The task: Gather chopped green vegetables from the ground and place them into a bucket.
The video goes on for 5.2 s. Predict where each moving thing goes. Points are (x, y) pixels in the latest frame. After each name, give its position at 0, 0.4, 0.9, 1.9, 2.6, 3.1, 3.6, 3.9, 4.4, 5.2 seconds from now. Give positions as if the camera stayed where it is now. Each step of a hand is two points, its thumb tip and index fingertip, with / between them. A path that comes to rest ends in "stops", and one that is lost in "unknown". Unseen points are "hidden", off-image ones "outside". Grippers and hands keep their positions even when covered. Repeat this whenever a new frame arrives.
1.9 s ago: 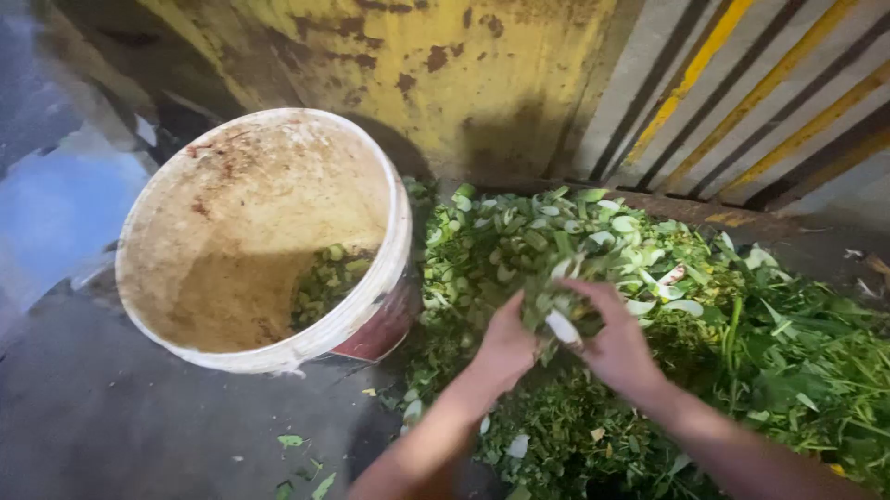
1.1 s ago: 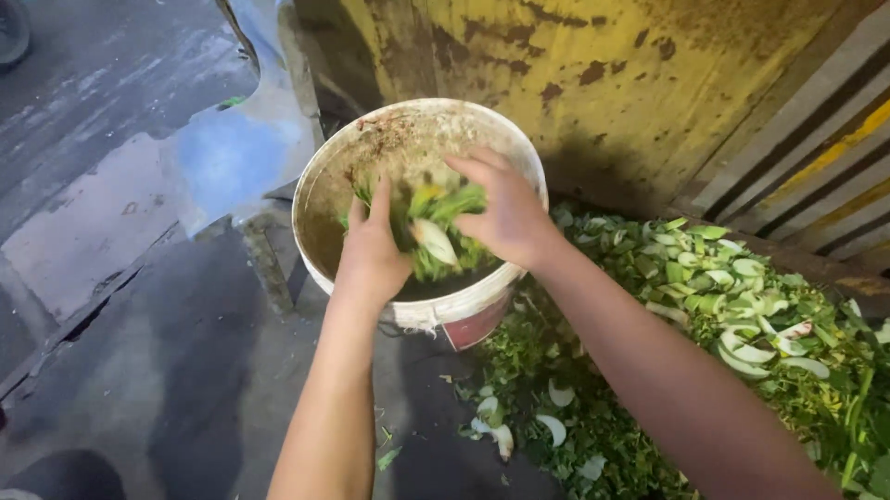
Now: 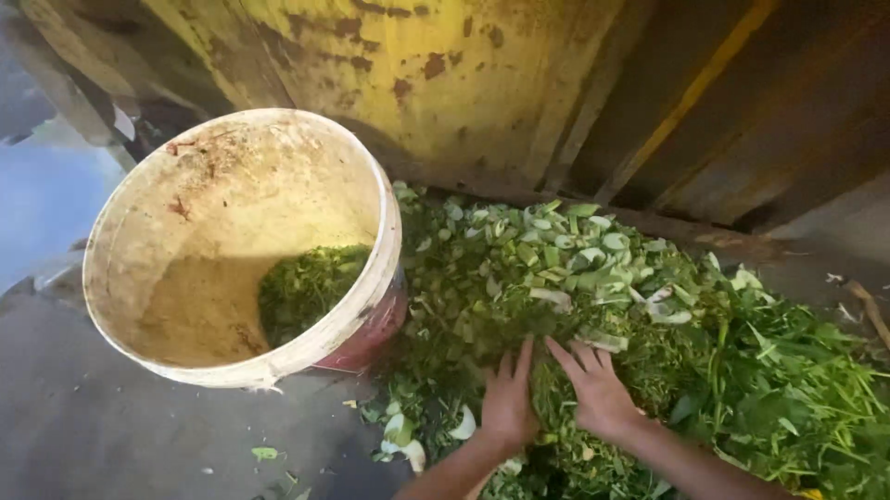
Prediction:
handful of chopped greens: (551, 382) (560, 363) (434, 225) hidden hidden hidden hidden hidden hidden hidden
handful of chopped greens: hidden hidden hidden hidden (515, 330) (523, 313) (272, 155) (218, 229) hidden hidden
left hand: (528, 405)/(531, 336) (554, 371)/(541, 322) (414, 275)/(375, 155) (433, 335)/(432, 300) (518, 362)/(491, 301) (517, 342)/(509, 280) (265, 280)/(174, 100) (223, 265)/(114, 175) (466, 312)/(454, 236) (519, 433)/(506, 363)
right hand: (587, 401)/(552, 334) (564, 377)/(563, 335) (459, 265)/(450, 162) (513, 308)/(502, 279) (554, 366)/(532, 309) (542, 349)/(541, 285) (300, 242)/(270, 136) (268, 247)/(223, 154) (508, 265)/(503, 245) (564, 421)/(535, 361)

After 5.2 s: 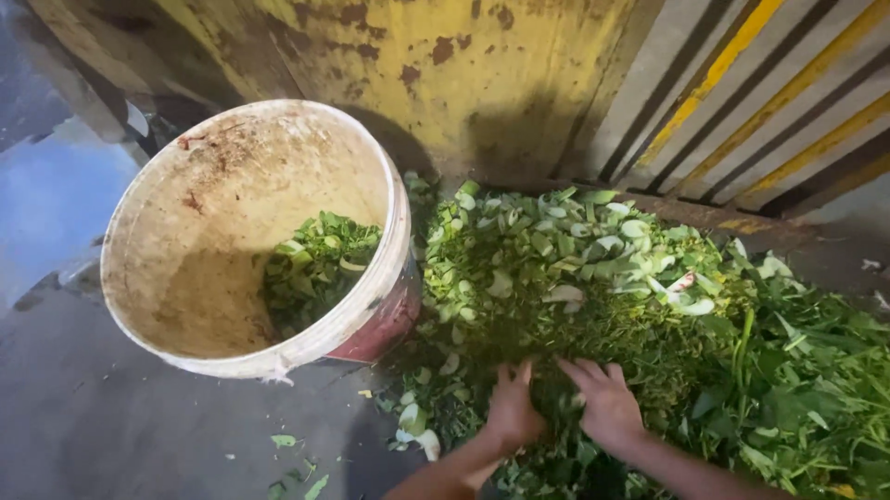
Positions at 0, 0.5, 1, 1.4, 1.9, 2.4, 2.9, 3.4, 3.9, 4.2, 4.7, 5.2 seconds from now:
handful of chopped greens: (553, 394) (562, 365) (311, 263) (218, 266) hidden hidden hidden hidden hidden hidden hidden hidden
handful of chopped greens: hidden hidden hidden hidden hidden hidden (575, 308) (591, 310) (350, 166) (231, 224) hidden hidden
left hand: (544, 429)/(529, 358) (542, 386)/(541, 328) (338, 349)/(252, 223) (211, 298)/(145, 197) (398, 295)/(387, 262) (535, 367)/(503, 287) (539, 352)/(527, 288) (577, 341)/(558, 265) (347, 259)/(234, 92) (252, 269)/(145, 172) (435, 281)/(455, 215) (542, 302)/(499, 237)
right hand: (591, 417)/(559, 356) (577, 379)/(566, 335) (350, 295)/(311, 218) (251, 238)/(179, 169) (491, 250)/(474, 235) (650, 392)/(634, 307) (603, 358)/(590, 290) (612, 366)/(599, 307) (370, 214)/(371, 125) (286, 247)/(247, 156) (521, 223)/(515, 183) (592, 317)/(626, 232)

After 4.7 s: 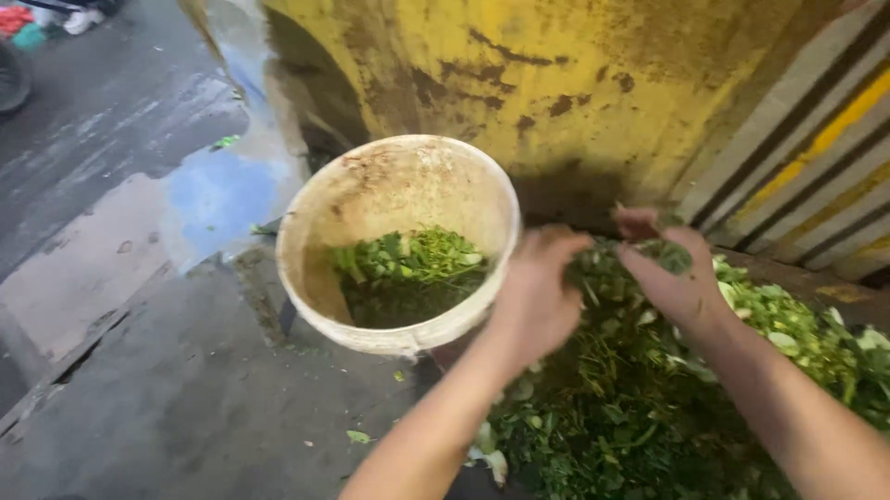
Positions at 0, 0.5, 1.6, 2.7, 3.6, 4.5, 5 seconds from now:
handful of chopped greens: hidden (621, 325) (647, 296) (384, 264) (384, 264) hidden hidden
handful of chopped greens: hidden hidden hidden hidden (628, 379) (593, 235) (420, 265)
left hand: (547, 286)/(573, 234) (617, 334)/(579, 270) (652, 324)/(636, 249) (472, 255)/(454, 196) (612, 414)/(605, 342) (577, 288)/(574, 200) (394, 283)/(354, 197)
right hand: (621, 250)/(618, 216) (667, 355)/(706, 279) (670, 331)/(716, 261) (500, 225)/(494, 182) (646, 406)/(654, 343) (573, 283)/(616, 212) (456, 244)/(453, 175)

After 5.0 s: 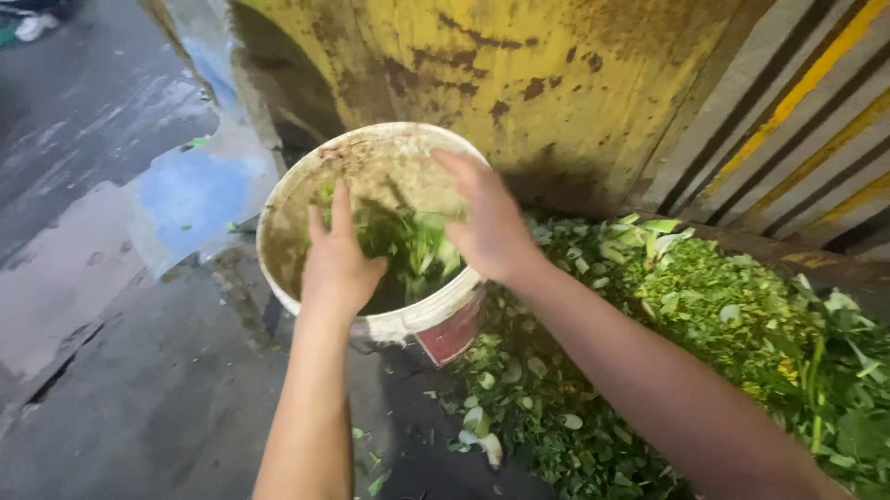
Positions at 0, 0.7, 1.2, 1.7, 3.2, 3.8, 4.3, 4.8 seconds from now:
handful of chopped greens: hidden hidden (627, 357) (647, 321) hidden hidden hidden hidden
left hand: (381, 267)/(337, 182) (562, 415)/(560, 332) (619, 397)/(609, 332) (646, 331)/(635, 289) (573, 346)/(588, 287) (603, 306)/(561, 253) (647, 334)/(629, 278) (635, 310)/(642, 237)
right hand: (441, 224)/(434, 154) (693, 403)/(676, 325) (648, 384)/(630, 331) (651, 326)/(644, 295) (651, 310)/(670, 281) (678, 297)/(735, 257) (652, 328)/(673, 297) (665, 305)/(685, 262)

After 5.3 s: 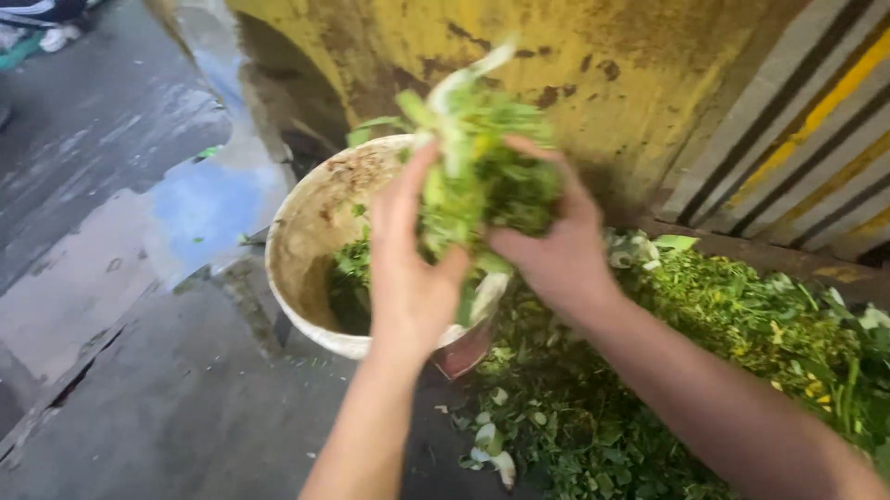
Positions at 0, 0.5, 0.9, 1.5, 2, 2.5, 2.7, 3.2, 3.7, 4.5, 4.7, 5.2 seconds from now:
handful of chopped greens: hidden hidden hidden (589, 390) (612, 372) (575, 222) (427, 188) hidden hidden hidden hidden hidden
handful of chopped greens: hidden hidden hidden hidden hidden hidden hidden hidden (663, 448) (667, 369) (676, 307) (423, 197)
left hand: (454, 243)/(433, 145) (445, 249)/(444, 204) (530, 417)/(540, 362) (541, 418)/(538, 363) (617, 397)/(598, 352) (552, 284)/(536, 225) (437, 250)/(404, 197) (460, 260)/(448, 226) outside/(614, 410) (672, 392)/(653, 342) (660, 335)/(652, 272) (424, 225)/(389, 147)
right hand: (483, 234)/(509, 152) (509, 221)/(504, 189) (636, 355)/(638, 329) (621, 380)/(622, 332) (626, 390)/(621, 350) (594, 281)/(608, 220) (460, 242)/(469, 176) (536, 240)/(534, 210) (716, 474)/(686, 379) (677, 385)/(675, 350) (668, 321)/(684, 280) (435, 213)/(440, 156)

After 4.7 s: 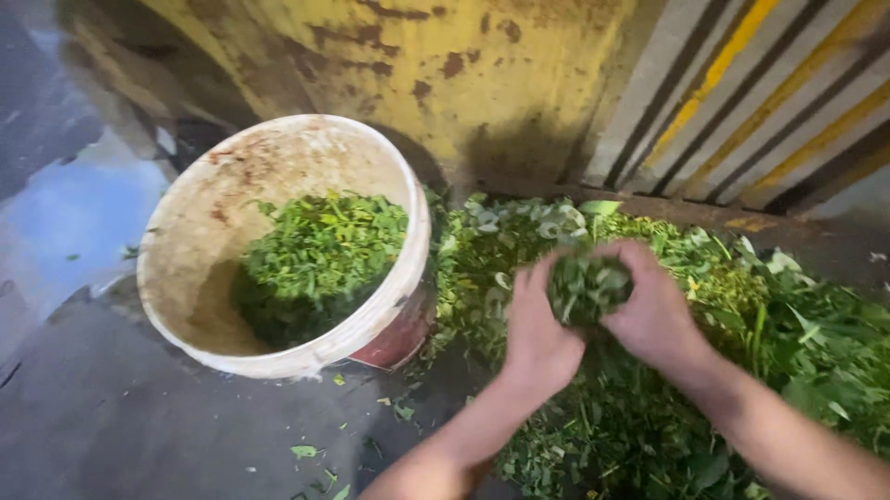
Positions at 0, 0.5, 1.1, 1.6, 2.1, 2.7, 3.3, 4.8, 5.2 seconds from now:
handful of chopped greens: (587, 287) (266, 206) hidden hidden hidden hidden hidden hidden hidden
handful of chopped greens: hidden hidden hidden (536, 247) (554, 254) (557, 298) (381, 159) (319, 249) (319, 249)
handful of chopped greens: hidden hidden hidden hidden hidden hidden hidden (553, 349) (571, 294)
left hand: (574, 317)/(562, 253) (281, 238)/(191, 152) (485, 303)/(479, 251) (521, 304)/(486, 247) (542, 280)/(528, 222) (556, 320)/(538, 267) (352, 238)/(287, 119) (554, 372)/(542, 332) (545, 324)/(546, 266)
right hand: (583, 301)/(594, 257) (297, 221)/(280, 155) (519, 266)/(523, 231) (563, 282)/(585, 230) (555, 293)/(585, 229) (563, 327)/(580, 276) (362, 241)/(404, 121) (562, 376)/(565, 327) (560, 326)/(579, 270)

